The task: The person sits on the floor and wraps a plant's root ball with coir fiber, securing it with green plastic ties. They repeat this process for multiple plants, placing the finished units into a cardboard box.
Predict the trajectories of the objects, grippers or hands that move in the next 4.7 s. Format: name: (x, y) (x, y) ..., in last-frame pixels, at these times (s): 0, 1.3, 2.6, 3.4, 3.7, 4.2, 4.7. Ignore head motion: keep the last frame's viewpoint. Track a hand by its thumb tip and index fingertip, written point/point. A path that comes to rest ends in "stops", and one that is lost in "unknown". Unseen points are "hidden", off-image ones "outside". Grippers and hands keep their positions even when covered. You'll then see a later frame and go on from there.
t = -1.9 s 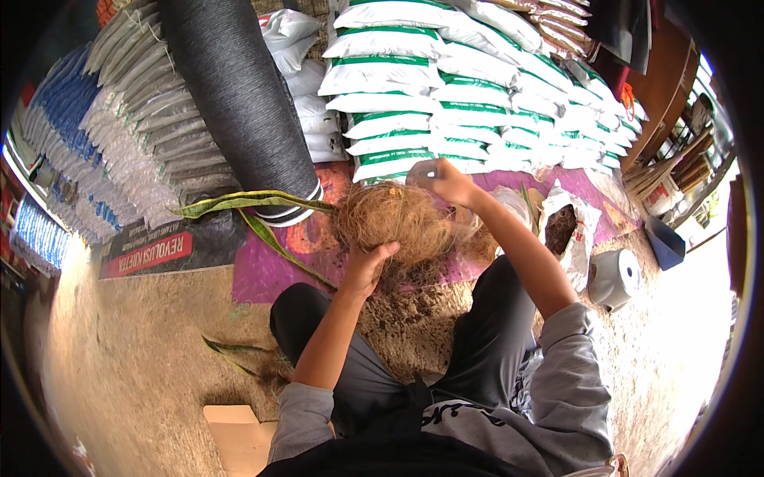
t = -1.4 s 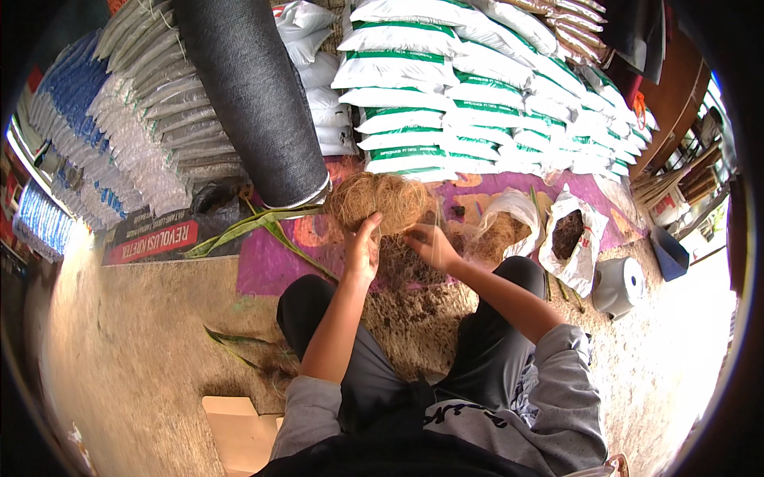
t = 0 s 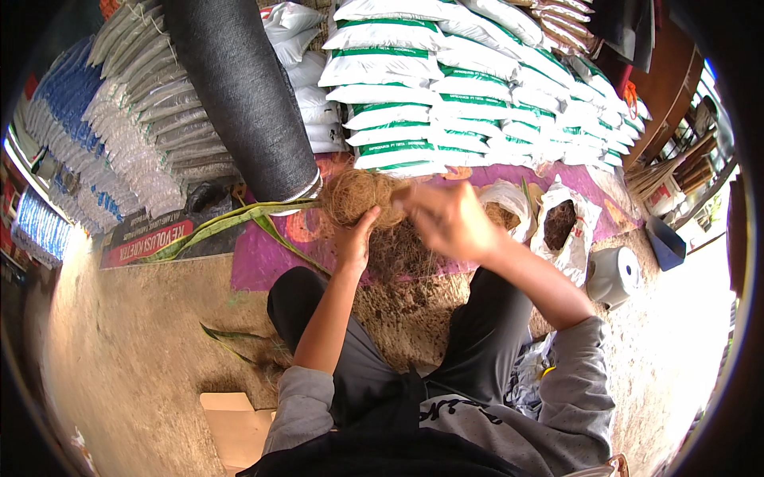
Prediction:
snake plant with coir-wrapped root ball: (361, 198) (385, 208) (362, 196) (384, 201) (385, 205) (371, 201) (360, 196)
green plastic tie: hidden (394, 205) (369, 187) (400, 195) (400, 203) (372, 200) (356, 189)
left hand: (375, 211)/(353, 191) (385, 230)/(378, 206) (372, 207)/(341, 195) (397, 226)/(378, 193) (391, 231)/(380, 200) (365, 218)/(374, 204) (353, 206)/(359, 196)
right hand: (416, 211)/(402, 202) (422, 177)/(419, 176) (414, 265)/(399, 249) (419, 138)/(413, 133) (424, 143)/(423, 141) (415, 205)/(420, 190) (410, 239)/(409, 239)

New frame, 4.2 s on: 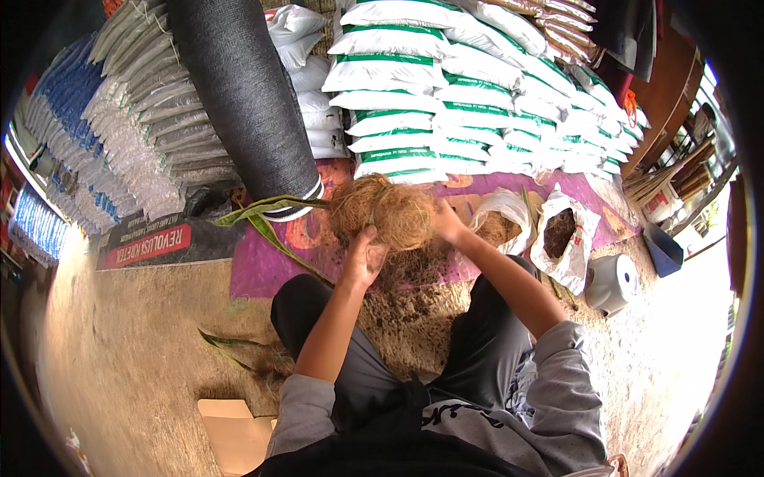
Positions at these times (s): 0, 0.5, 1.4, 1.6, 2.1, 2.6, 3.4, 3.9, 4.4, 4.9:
snake plant with coir-wrapped root ball: (376, 211) (365, 205) (368, 207) (370, 209) (374, 208) (361, 205) (374, 208) (383, 207) (381, 205) (387, 210)
green plastic tie: (375, 209) (361, 198) (371, 199) (376, 201) (379, 201) (380, 200) (390, 202) (395, 202) (390, 202) (389, 203)
left hand: (370, 227)/(379, 213) (358, 215)/(364, 205) (370, 218)/(367, 211) (375, 220)/(372, 215) (376, 219)/(375, 212) (377, 221)/(376, 214) (393, 221)/(380, 212) (395, 222)/(372, 209) (392, 221)/(380, 210) (391, 220)/(384, 212)
right hand: (419, 215)/(423, 200) (414, 249)/(414, 249) (432, 213)/(440, 198) (423, 213)/(425, 204) (425, 207)/(431, 192) (386, 231)/(398, 183) (399, 231)/(419, 192) (418, 207)/(436, 182) (425, 208)/(434, 187) (454, 229)/(459, 212)

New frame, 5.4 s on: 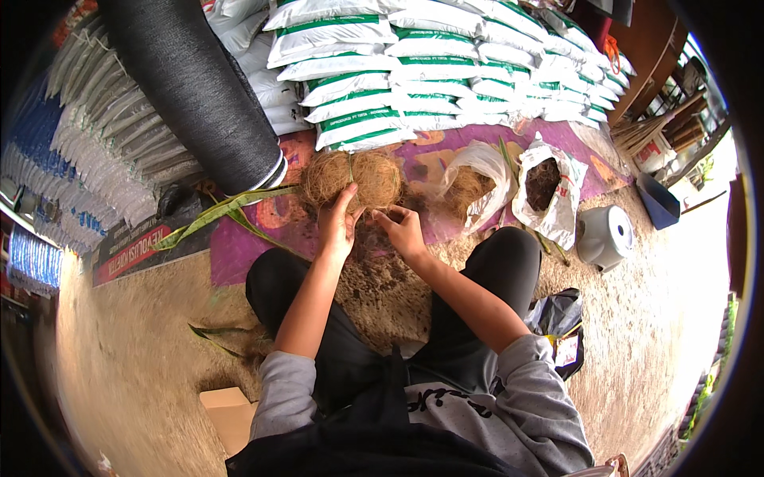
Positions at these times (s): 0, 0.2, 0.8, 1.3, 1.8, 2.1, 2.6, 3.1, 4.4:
snake plant with coir-wrapped root ball: (349, 178) (341, 178) (337, 177) (340, 177) (345, 180) (354, 180) (369, 181) (357, 183) (358, 189)
green plastic tie: (352, 171) (345, 169) (341, 168) (337, 167) (351, 171) (368, 176) (383, 182) (352, 177) (353, 186)
left hand: (351, 186)/(354, 185) (343, 184)/(345, 181) (343, 186)/(337, 178) (335, 187)/(341, 179) (353, 189)/(341, 181) (367, 196)/(343, 181) (378, 212)/(357, 185) (351, 202)/(339, 185) (351, 205)/(360, 198)
right hand: (376, 211)/(374, 214) (369, 212)/(370, 218) (377, 208)/(379, 210) (370, 219)/(372, 221) (367, 221)/(369, 222) (376, 209)/(378, 214) (389, 204)/(385, 208) (417, 177)/(416, 176) (398, 195)/(409, 180)

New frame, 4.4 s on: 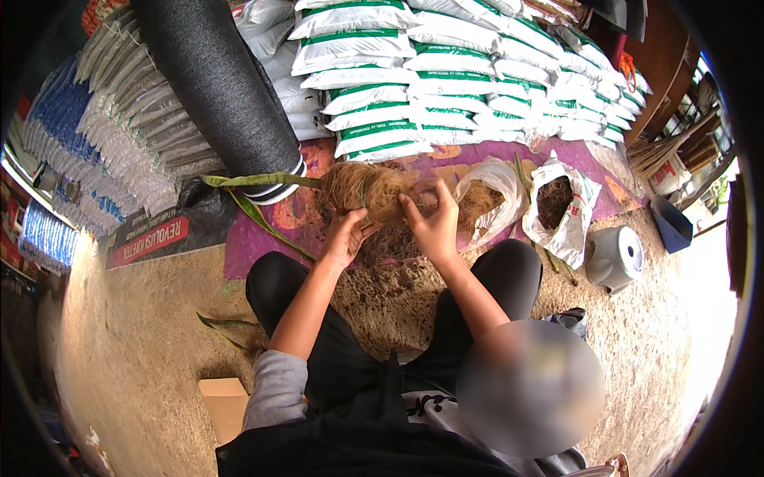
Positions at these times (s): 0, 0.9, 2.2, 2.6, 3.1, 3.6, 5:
snake plant with coir-wrapped root ball: (365, 191) (338, 196) (299, 223) (317, 254) (340, 270) stops
long green plastic tie: hidden hidden (225, 286) (225, 286) (225, 286) (225, 286) (193, 232)
left hand: (361, 208)/(370, 203) (368, 219)/(367, 199) (316, 240)/(303, 236) (318, 274)/(305, 273) (264, 293)/(265, 297) (264, 292)/(261, 297) (142, 228)/(149, 223)
right hand: (404, 201)/(416, 188) (387, 210)/(399, 175) (345, 226)/(346, 227) (343, 267)/(364, 261) (348, 274)/(363, 248) (358, 267)/(354, 245) (184, 210)/(187, 213)

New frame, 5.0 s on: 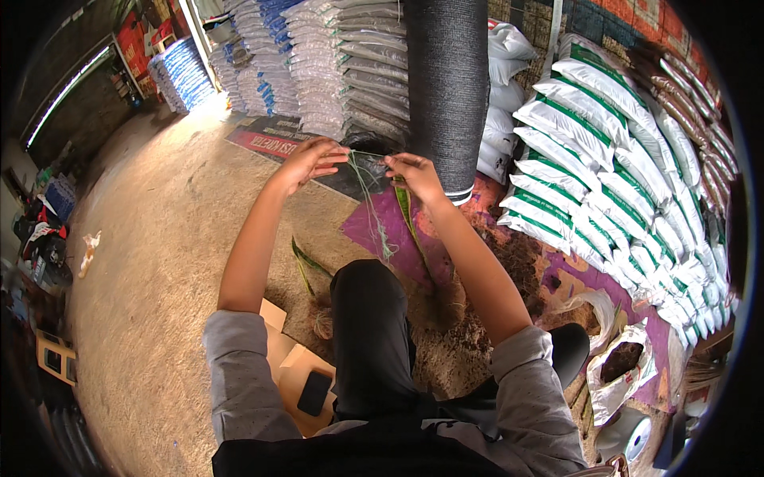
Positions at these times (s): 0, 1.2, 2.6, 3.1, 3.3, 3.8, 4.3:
long green plastic tie: (364, 179) hidden hidden (523, 257) (534, 291) (501, 294) (521, 279)
left hand: (334, 141)/(339, 142) (271, 200)/(269, 202) (547, 225)/(548, 233) (495, 238)/(483, 246) (505, 271)/(494, 274) (506, 286)/(500, 288) (445, 296)/(423, 294)
right hand: (386, 159)/(384, 164) (615, 181)/(614, 179) (609, 186)/(604, 192) (634, 323)/(635, 322) (646, 315)/(655, 304) (512, 290)/(508, 292) (567, 282)/(564, 284)

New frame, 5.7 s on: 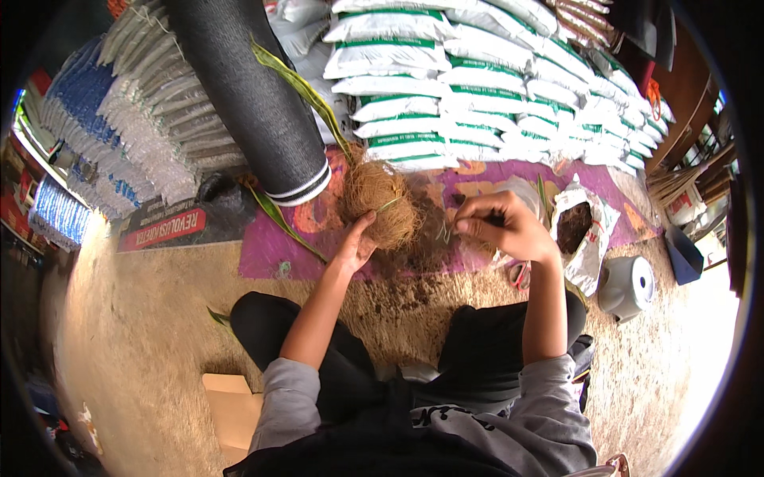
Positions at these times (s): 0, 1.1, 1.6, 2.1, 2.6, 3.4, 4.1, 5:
snake plant with coir-wrapped root ball: (377, 203) (287, 189) (322, 185) (341, 198) (343, 203) (367, 212) (358, 210) (327, 193)
long green plastic tie: (439, 222) (308, 178) (343, 194) (358, 200) (358, 211) (384, 226) (383, 222) (339, 186)
left hand: (368, 216)/(376, 210) (293, 193)/(288, 183) (331, 213)/(327, 193) (352, 220)/(343, 194) (363, 226)/(351, 194) (382, 243)/(369, 203) (371, 238)/(365, 208) (338, 199)/(325, 189)
right hand: (460, 226)/(457, 227) (487, 284)/(493, 281) (352, 228)/(353, 228) (387, 230)/(394, 228) (359, 193)/(359, 188) (361, 127)/(366, 124) (386, 173)/(383, 166) (367, 260)/(367, 261)

